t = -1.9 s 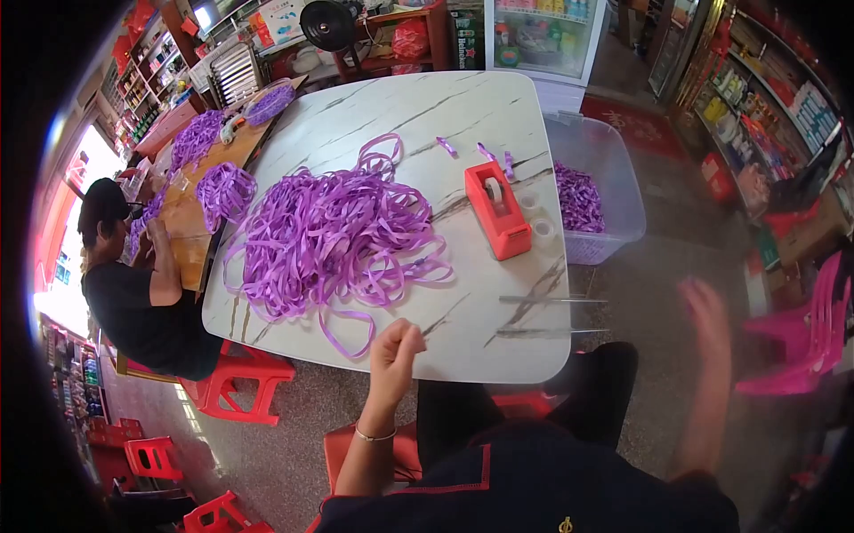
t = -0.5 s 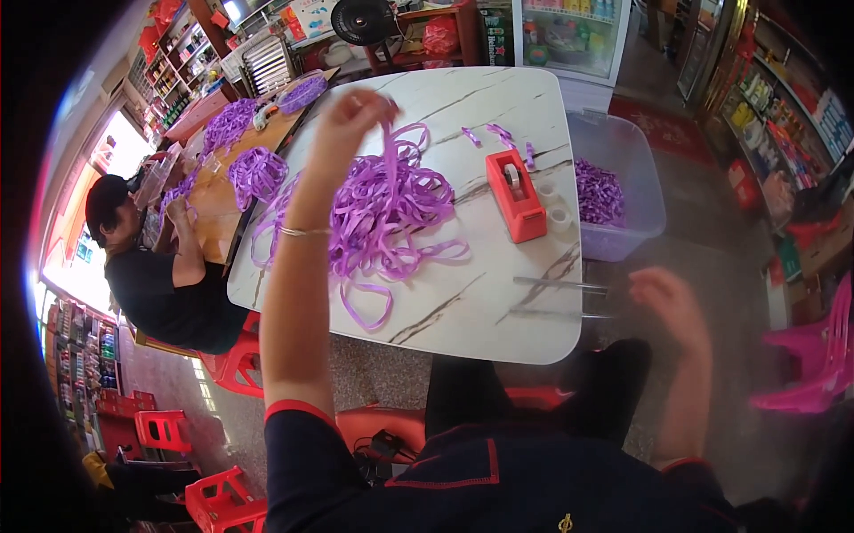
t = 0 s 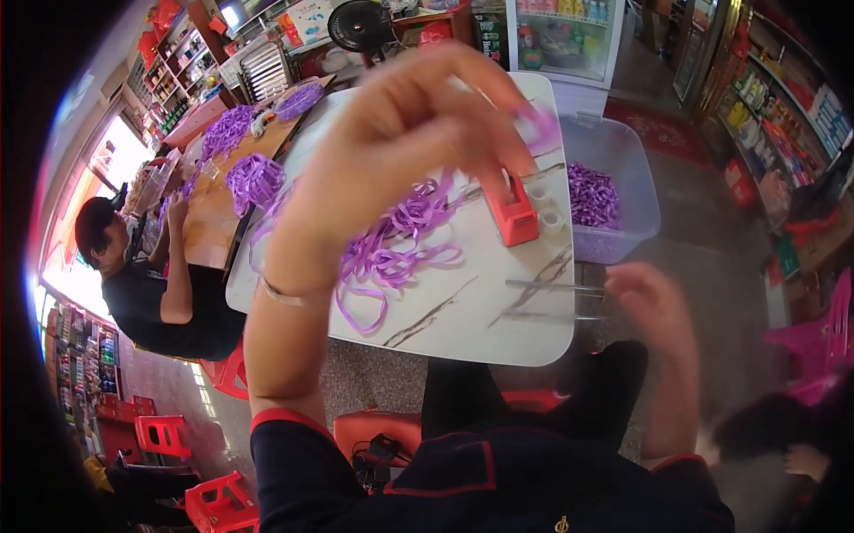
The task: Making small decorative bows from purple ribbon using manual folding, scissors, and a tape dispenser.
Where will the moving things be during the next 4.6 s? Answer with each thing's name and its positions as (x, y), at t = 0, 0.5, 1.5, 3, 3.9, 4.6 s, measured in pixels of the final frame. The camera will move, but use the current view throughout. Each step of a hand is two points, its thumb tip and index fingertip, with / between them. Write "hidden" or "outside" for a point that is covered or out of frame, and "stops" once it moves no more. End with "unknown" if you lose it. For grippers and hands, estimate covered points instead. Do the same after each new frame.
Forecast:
purple ribbon loop: (536, 129) (591, 354) (651, 298) (595, 285) (628, 303) (609, 343)
left hand: (488, 127)/(512, 108) (614, 302)/(618, 296) (653, 307)/(649, 306) (543, 205)/(549, 218) (541, 298)/(528, 318) (594, 321)/(583, 336)
right hand: (624, 298)/(615, 276) (639, 323)/(629, 324) (651, 328)/(640, 318) (619, 399)/(618, 386) (699, 328)/(720, 291) (628, 347)/(635, 301)

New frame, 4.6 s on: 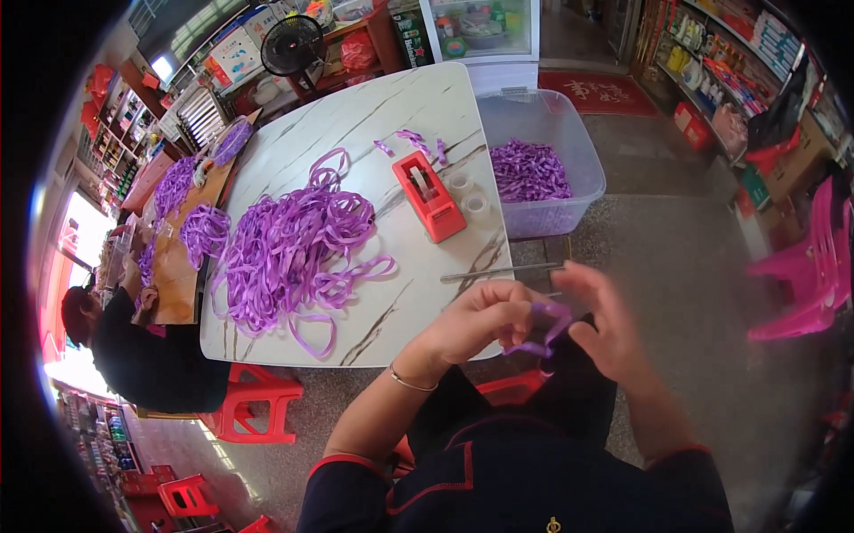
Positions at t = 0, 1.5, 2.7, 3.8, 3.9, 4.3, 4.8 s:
purple ribbon loop: (547, 324) (542, 329) (536, 278) (548, 359) (549, 360) (549, 358) (569, 309)
left hand: (525, 304)/(516, 322) (532, 330)/(530, 341) (529, 260)/(526, 257) stops
right hand: (568, 325)/(570, 273) (558, 319)/(554, 325) (537, 284)/(533, 285) (552, 463)/(553, 455) (553, 465)/(552, 455) (553, 467)/(546, 454) (618, 351)/(605, 320)

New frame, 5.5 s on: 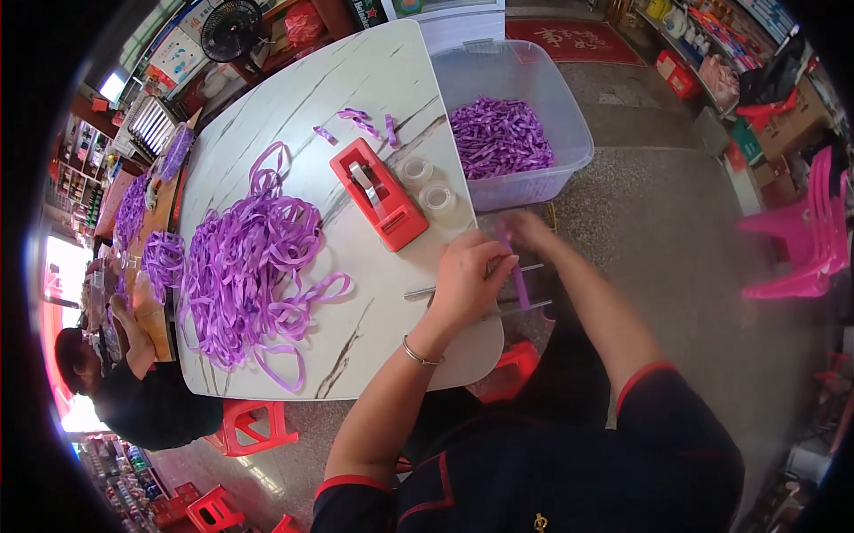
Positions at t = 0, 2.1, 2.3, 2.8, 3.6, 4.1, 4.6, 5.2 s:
purple ribbon loop: (516, 273) (520, 284) (521, 281) (521, 285) (528, 294) (524, 293) (529, 312) (525, 293)
piece of clear tape: hidden hidden hidden hidden hidden (377, 191) (411, 243) (501, 257)
left hand: (516, 257)/(508, 254) (513, 270)/(508, 267) (513, 297)/(515, 292) (493, 319)/(521, 309) (481, 306)/(536, 316) stops
right hand: (507, 219)/(502, 225) (527, 303)/(526, 302) (525, 305)/(523, 303) (527, 307)/(524, 307) (408, 181)/(415, 171) (377, 190)/(385, 192) (413, 243)/(418, 239) (498, 259)/(512, 257)

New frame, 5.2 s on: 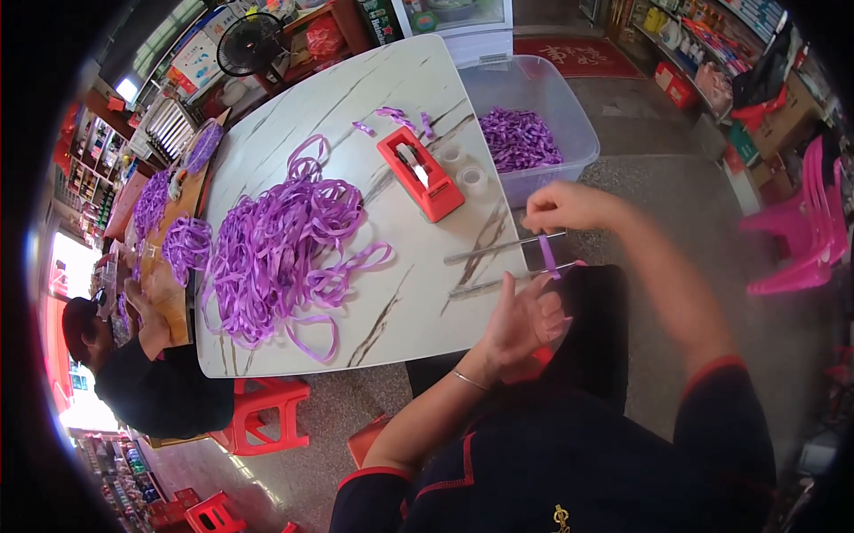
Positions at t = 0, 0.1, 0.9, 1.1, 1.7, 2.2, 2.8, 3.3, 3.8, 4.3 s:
piece of clear tape: (526, 227) (538, 249) (544, 258) hidden hidden hidden hidden hidden hidden hidden
right hand: (524, 226)/(535, 228) (538, 244)/(549, 244) (550, 254)/(570, 236) (566, 217)/(569, 233) (539, 258)/(525, 260) (552, 251)/(544, 253) (548, 252)/(537, 260) (539, 257)/(528, 263) (547, 250)/(556, 256) (547, 247)/(551, 254)

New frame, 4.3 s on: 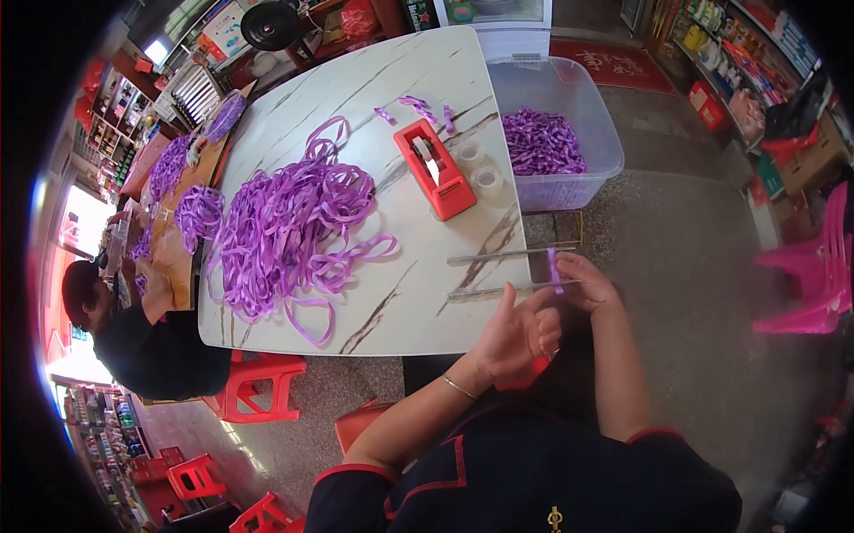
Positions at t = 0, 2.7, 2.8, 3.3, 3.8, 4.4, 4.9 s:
purple ribbon loop: (555, 270) (431, 108) stops
purple ribbon loop: hidden (358, 250) (366, 254) (319, 234) (382, 253) (373, 232) (443, 216)
left hand: (509, 279)/(560, 292) (327, 243)/(317, 229) (350, 266)/(338, 254) (299, 158)/(313, 173) (342, 178)/(350, 185) (276, 166)/(286, 169) (305, 230)/(309, 226)
right hand: (555, 258)/(559, 266) (470, 85)/(467, 81) (466, 138)/(455, 136) (512, 240)/(501, 232) (423, 234)/(426, 203) (396, 245)/(389, 248) (499, 180)/(476, 210)

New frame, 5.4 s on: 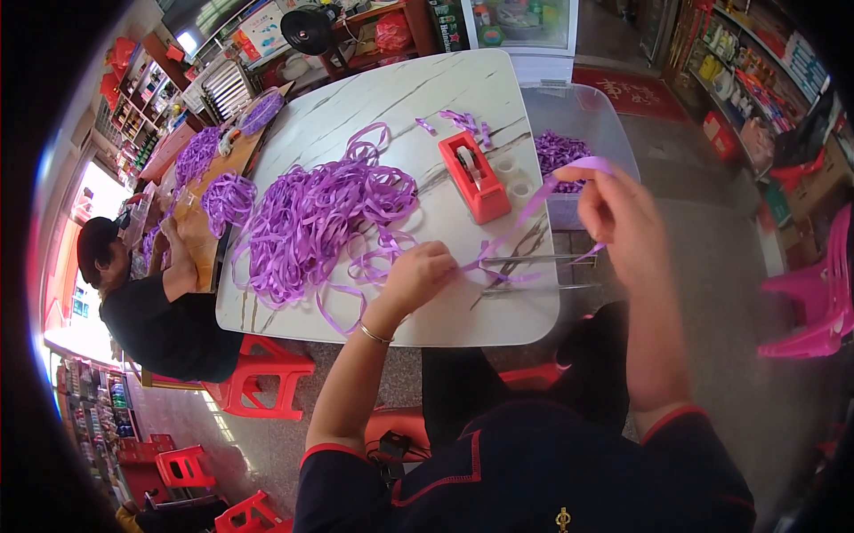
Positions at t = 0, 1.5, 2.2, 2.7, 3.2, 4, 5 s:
purple ribbon loop: (527, 220) (597, 300) (603, 278) (601, 285) (596, 290) (583, 294) (599, 298)
left hand: (457, 280)/(453, 262) (604, 309)/(613, 294) (596, 258)/(613, 261) (601, 271)/(610, 264) (596, 268)/(608, 263) (580, 272)/(594, 270) (594, 306)/(597, 317)
right hand: (602, 171)/(561, 175) (649, 281)/(622, 288) (613, 293)/(599, 292) (618, 293)/(603, 298) (622, 294)/(606, 297) (589, 301)/(574, 296) (612, 301)/(616, 299)

